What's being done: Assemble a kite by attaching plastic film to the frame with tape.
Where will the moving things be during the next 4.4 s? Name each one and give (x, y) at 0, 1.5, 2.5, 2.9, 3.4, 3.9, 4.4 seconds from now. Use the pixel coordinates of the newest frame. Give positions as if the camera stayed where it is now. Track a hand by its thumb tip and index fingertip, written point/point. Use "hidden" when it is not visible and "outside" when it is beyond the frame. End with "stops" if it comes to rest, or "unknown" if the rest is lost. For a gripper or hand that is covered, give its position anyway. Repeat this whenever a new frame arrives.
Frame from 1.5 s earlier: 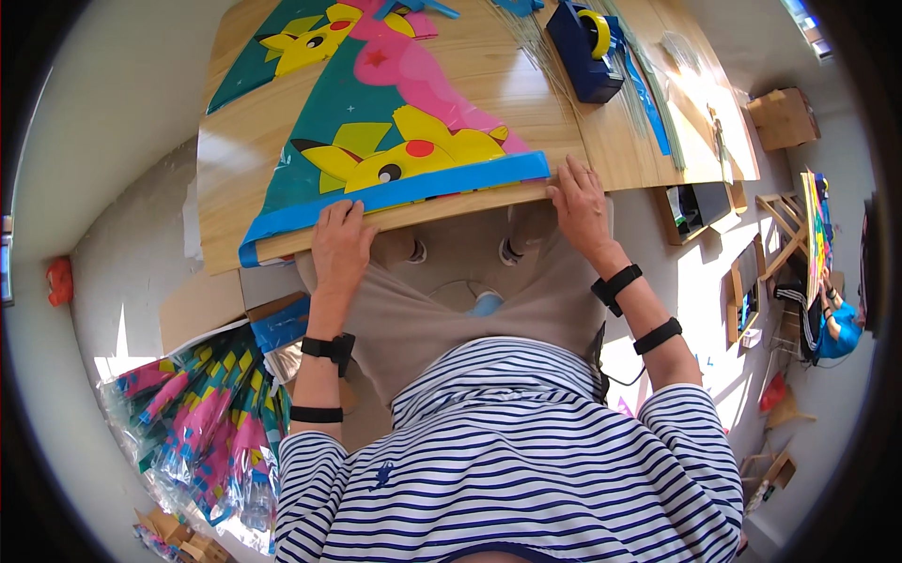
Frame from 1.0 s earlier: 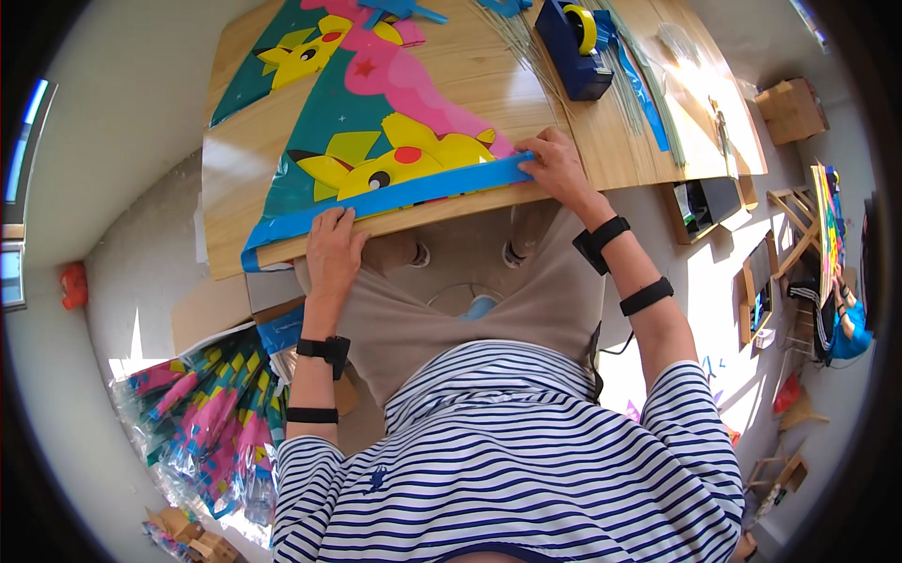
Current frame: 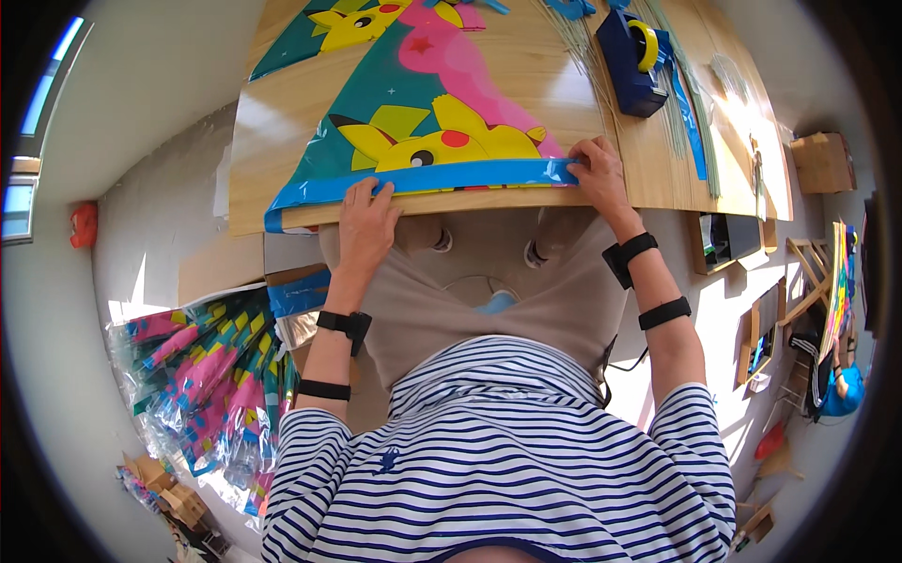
teal and pink Pikachu kite: (423, 113) (406, 112) (390, 110) (383, 113) (404, 109) stops
left hand: (396, 211)/(389, 187) (414, 219)/(401, 187) (420, 202)/(398, 172) (418, 218)/(404, 186) stops
right hand: (573, 167)/(573, 155) (541, 137)/(545, 125) (308, 160)/(316, 158) (389, 81)/(390, 84) (492, 77)/(483, 85) (572, 98)/(566, 102) (614, 146)/(606, 151)

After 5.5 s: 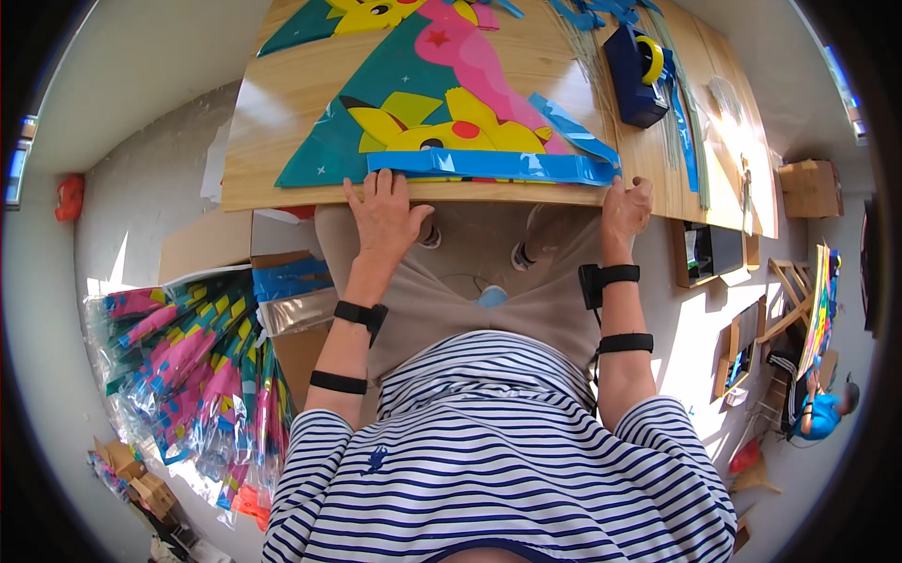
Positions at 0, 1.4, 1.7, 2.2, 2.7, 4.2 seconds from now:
left hand: (427, 209)/(400, 174) (382, 210)/(376, 184) (363, 173)/(356, 168) (376, 163)/(365, 162) (377, 171)/(362, 163) (420, 179)/(420, 167)
right hand: (618, 177)/(633, 179) (434, 217)/(428, 163) (434, 217)/(427, 163) unknown

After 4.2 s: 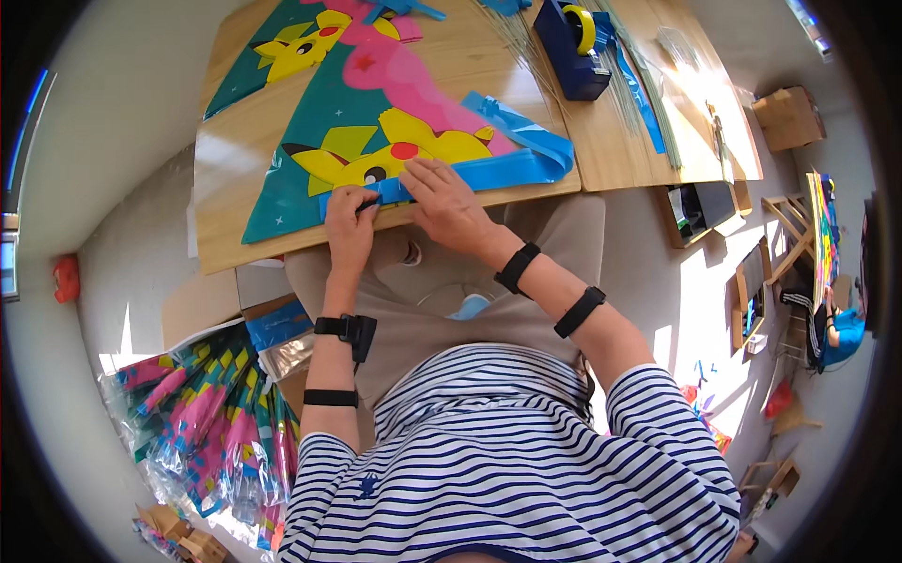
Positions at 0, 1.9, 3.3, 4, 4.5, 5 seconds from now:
left hand: (375, 207)/(372, 196) (382, 207)/(376, 192) (366, 218)/(368, 187) (355, 189)/(347, 189) (333, 197)/(326, 188) (330, 204)/(320, 195)
right hand: (412, 215)/(407, 174) (412, 164)/(418, 164) (408, 200)/(400, 180) stops

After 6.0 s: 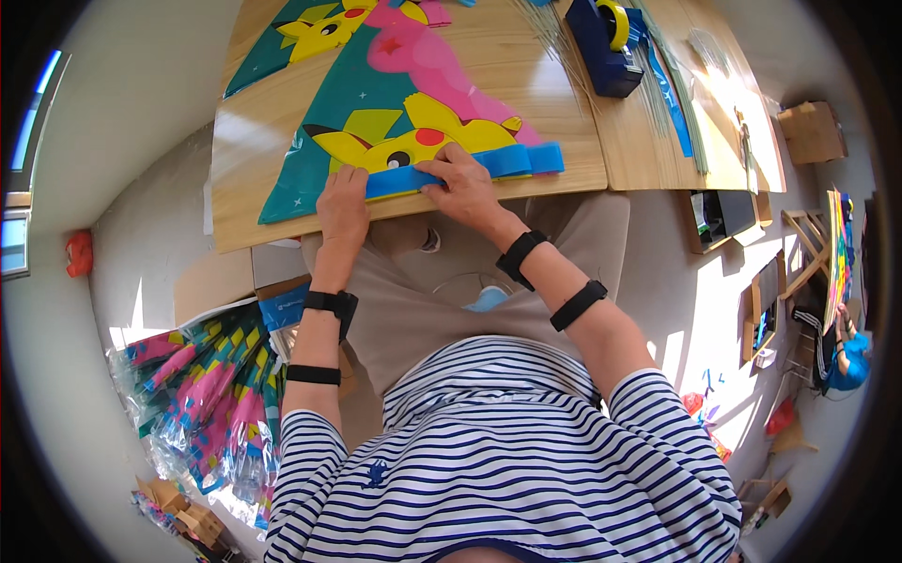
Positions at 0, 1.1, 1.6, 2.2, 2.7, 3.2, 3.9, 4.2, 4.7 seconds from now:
left hand: (359, 192)/(364, 182) (369, 204)/(364, 187) (362, 194)/(361, 190) (355, 184)/(355, 183) (356, 161)/(354, 159) (357, 160)/(352, 153) (356, 160)/(354, 149) (421, 190)/(413, 149) (422, 192)/(412, 149)
right hand: (428, 188)/(421, 168) (512, 184)/(511, 162) (511, 177)/(509, 162) (518, 158)/(513, 151) (508, 139)/(506, 128) (511, 135)/(501, 125) (509, 137)/(500, 126) (506, 138)/(500, 127) (532, 126)/(539, 124)

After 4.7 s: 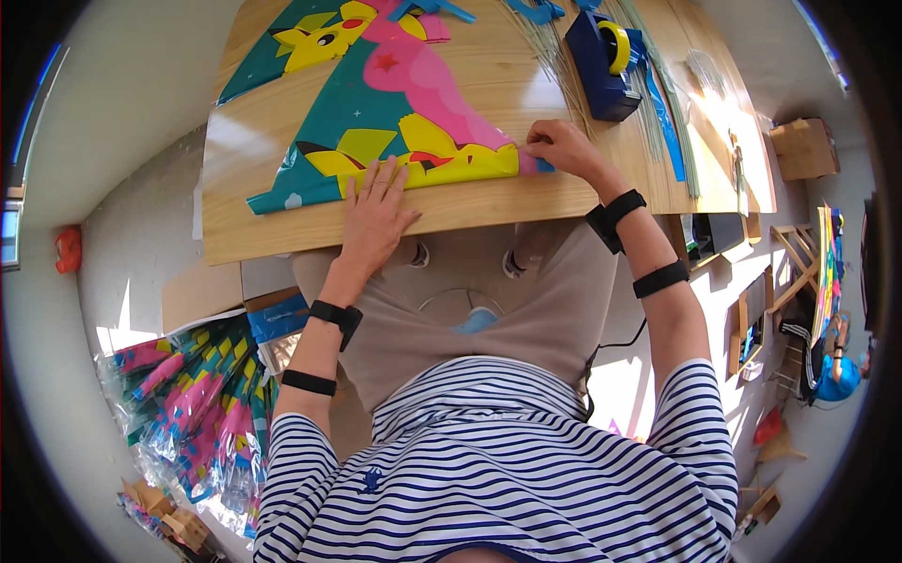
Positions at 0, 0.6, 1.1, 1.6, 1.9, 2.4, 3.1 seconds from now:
left hand: (414, 212)/(405, 169) (420, 213)/(406, 168) (369, 229)/(351, 185) (343, 237)/(317, 197) (344, 243)/(316, 200) (373, 248)/(343, 192) (413, 257)/(394, 197)
right hand: (526, 148)/(534, 146) (492, 167)/(496, 134) (439, 222)/(439, 166) (438, 233)/(439, 173) (435, 246)/(437, 184) (433, 250)/(434, 186) (470, 229)/(492, 165)

